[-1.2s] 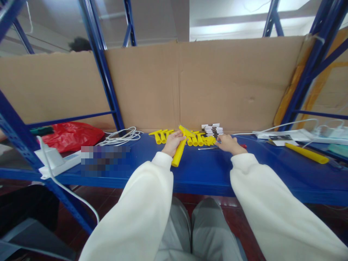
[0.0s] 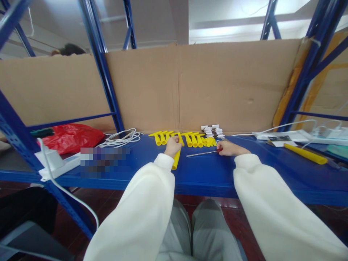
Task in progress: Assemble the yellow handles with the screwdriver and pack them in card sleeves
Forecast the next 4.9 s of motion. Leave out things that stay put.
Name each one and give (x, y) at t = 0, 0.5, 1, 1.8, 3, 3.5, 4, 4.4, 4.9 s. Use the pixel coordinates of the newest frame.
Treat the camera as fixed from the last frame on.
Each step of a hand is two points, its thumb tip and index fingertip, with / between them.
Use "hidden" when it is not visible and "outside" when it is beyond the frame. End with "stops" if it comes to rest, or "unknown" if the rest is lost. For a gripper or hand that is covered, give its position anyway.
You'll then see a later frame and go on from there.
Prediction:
red-handled screwdriver: (213, 152) (210, 145) (211, 142) stops
right hand: (220, 153)/(217, 151) (214, 148)/(213, 145) (216, 144)/(216, 142) (217, 144)/(216, 142) stops

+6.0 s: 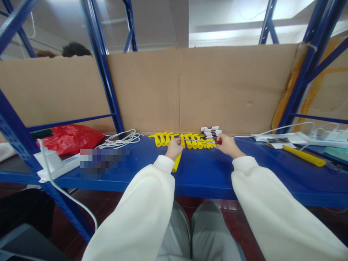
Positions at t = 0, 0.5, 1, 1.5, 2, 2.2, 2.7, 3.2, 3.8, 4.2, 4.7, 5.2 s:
left hand: (182, 147)/(186, 140) (182, 146)/(187, 141) (182, 146)/(185, 141) (180, 146)/(183, 142) (179, 146)/(181, 140) (179, 146)/(181, 141) (177, 146)/(181, 143) (177, 146)/(180, 142) (176, 146)/(178, 141) (175, 146)/(178, 140) (177, 145)/(179, 140) (179, 146)/(181, 141)
right hand: (218, 144)/(217, 142) (218, 144)/(217, 142) (217, 145)/(216, 144) (214, 144)/(213, 143) (213, 144)/(213, 142) (213, 144)/(213, 143) (212, 144)/(213, 142) (209, 144)/(210, 143) (209, 147)/(213, 144) (210, 148)/(213, 144) (216, 140)/(217, 138) (219, 139)/(220, 139)

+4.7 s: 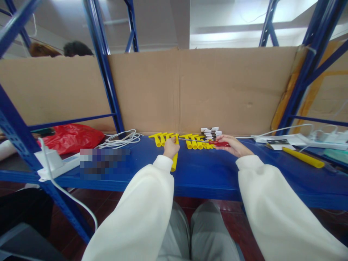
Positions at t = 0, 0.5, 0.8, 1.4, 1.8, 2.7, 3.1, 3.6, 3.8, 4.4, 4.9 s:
red-handled screwdriver: (206, 142) (207, 142) (207, 140) (206, 138) stops
right hand: (216, 141)/(217, 138) (219, 140)/(220, 139) (220, 137)/(221, 135) (218, 133)/(221, 134) (219, 127)/(223, 135) (219, 128)/(224, 132) (222, 128)/(222, 132) (222, 126)/(226, 133) (221, 127)/(225, 134) (224, 125)/(224, 132) (221, 126)/(227, 135)

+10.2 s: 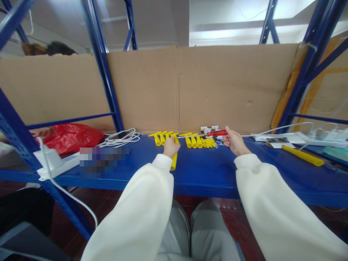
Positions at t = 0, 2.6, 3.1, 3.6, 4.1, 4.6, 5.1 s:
red-handled screwdriver: (204, 134) (205, 139) (211, 141) (210, 149) (209, 153) stops
right hand: (223, 123)/(226, 133) (221, 135)/(219, 142) (226, 131)/(226, 135) (222, 140)/(222, 143) (224, 149)/(223, 146) stops

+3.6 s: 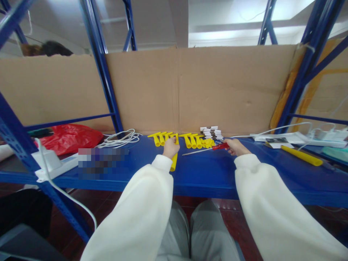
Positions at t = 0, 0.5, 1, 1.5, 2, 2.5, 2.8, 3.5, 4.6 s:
black-and-white card sleeve: hidden hidden hidden hidden hidden hidden hidden (211, 132) (195, 131)
left hand: (176, 145)/(179, 142) (177, 145)/(179, 141) (182, 146)/(181, 142) (183, 148)/(182, 143) (184, 152)/(181, 147) (184, 151)/(181, 146) (183, 150)/(180, 144) (184, 151)/(183, 145) (190, 138)/(190, 139)
right hand: (222, 140)/(222, 144) (223, 150)/(222, 146) (224, 149)/(224, 148) (224, 149)/(224, 148) (225, 143)/(229, 143) (216, 138)/(217, 133) (213, 130)/(217, 126) (211, 129)/(212, 130) (197, 135)/(203, 127)

